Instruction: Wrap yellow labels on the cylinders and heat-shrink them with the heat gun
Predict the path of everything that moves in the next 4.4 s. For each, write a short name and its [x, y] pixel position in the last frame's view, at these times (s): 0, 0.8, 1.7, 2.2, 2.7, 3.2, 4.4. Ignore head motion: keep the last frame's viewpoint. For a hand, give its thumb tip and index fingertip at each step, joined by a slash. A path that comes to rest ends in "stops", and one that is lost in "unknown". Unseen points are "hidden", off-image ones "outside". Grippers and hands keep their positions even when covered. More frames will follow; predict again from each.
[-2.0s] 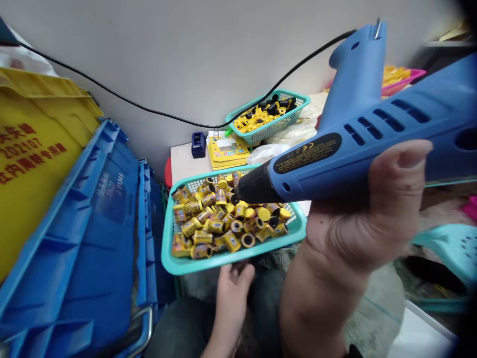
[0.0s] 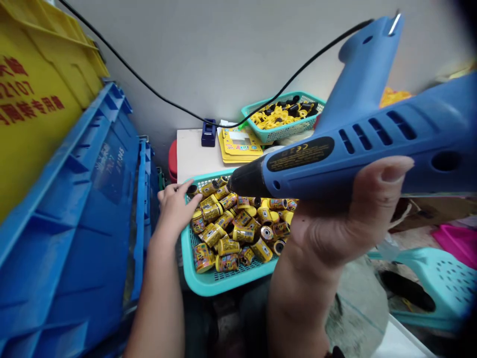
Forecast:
blue heat gun: [367, 142] [366, 143] [355, 144] [353, 144] [341, 145] [342, 147] [353, 145]
teal basket of yellow cylinders: [247, 231] [260, 231] stops
left hand: [197, 195]/[193, 184] [184, 198]/[186, 196] [180, 196]/[181, 196] [180, 196]/[180, 197] [180, 196]/[179, 196] [176, 196]/[178, 197] [176, 197]/[178, 198]
right hand: [399, 165]/[399, 117] [382, 171]/[388, 120] [372, 170]/[372, 124] [378, 171]/[367, 119] [366, 175]/[362, 125] [382, 176]/[369, 120] [371, 166]/[379, 125]

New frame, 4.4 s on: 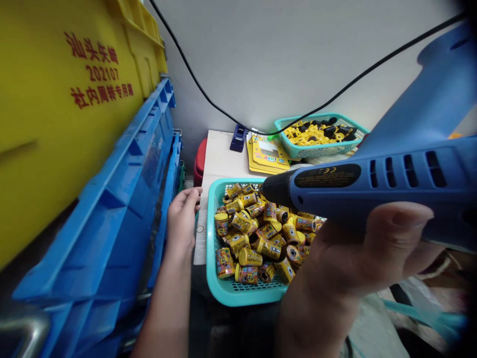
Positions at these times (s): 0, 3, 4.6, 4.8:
blue heat gun: [397, 177] [419, 185] [412, 181] [404, 180]
left hand: [200, 190]/[200, 191] [214, 195]/[218, 191] [211, 195]/[216, 193] [205, 190]/[210, 188]
right hand: [414, 202]/[433, 163] [451, 214]/outside [447, 215]/outside [451, 204]/outside

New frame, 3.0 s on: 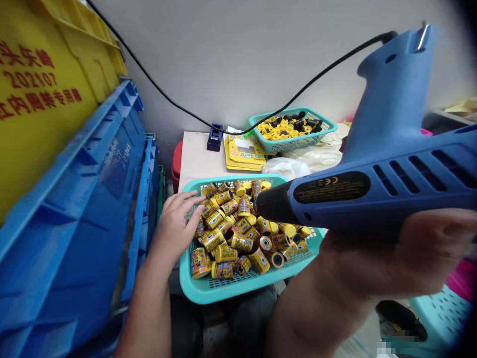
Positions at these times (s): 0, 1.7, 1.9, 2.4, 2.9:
blue heat gun: [402, 181] [394, 177] [388, 177] [380, 177] [368, 178]
left hand: [201, 205]/[204, 199] [197, 207]/[202, 202] [191, 202]/[195, 198] stops
right hand: [445, 212]/[467, 163] [434, 210]/[443, 158] [442, 203]/[441, 143] [437, 215]/[430, 150] [422, 228]/[375, 164]

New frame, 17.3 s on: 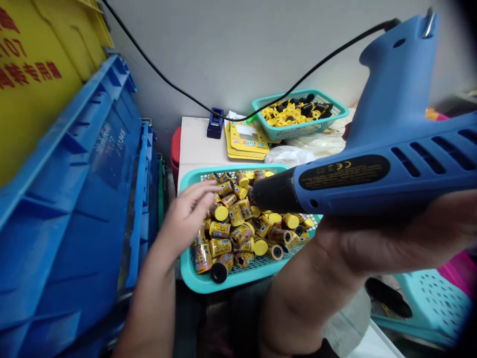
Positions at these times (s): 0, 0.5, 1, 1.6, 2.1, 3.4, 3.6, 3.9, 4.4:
blue heat gun: [421, 164] [424, 165] [406, 162] [386, 157] [383, 157] [375, 156] [380, 159] [407, 162] [398, 162]
left hand: [220, 198]/[227, 194] [231, 214]/[243, 214] [162, 185]/[170, 185] [167, 189]/[175, 188] [173, 189]/[180, 188] [177, 192]/[183, 191] [176, 192]/[187, 191] [210, 202]/[209, 204] [205, 208]/[210, 207]

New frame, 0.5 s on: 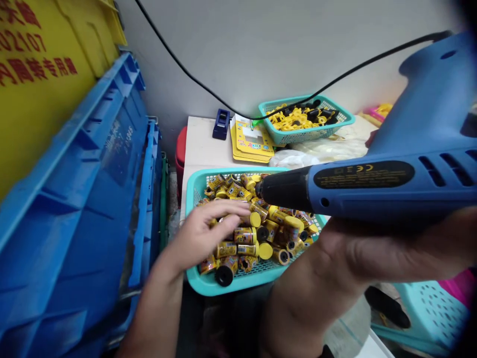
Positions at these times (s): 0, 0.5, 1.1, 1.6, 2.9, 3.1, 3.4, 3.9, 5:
blue heat gun: [440, 174] [422, 170] [401, 165] [399, 164] [390, 163] [396, 166] [425, 170] [417, 170] [439, 176]
left hand: [237, 215]/[248, 215] [169, 183]/[177, 183] [174, 187]/[182, 187] [180, 187]/[186, 187] [184, 190]/[190, 190] [183, 190]/[193, 190] [214, 202]/[213, 204] [209, 208]/[213, 207] [226, 203]/[226, 196]

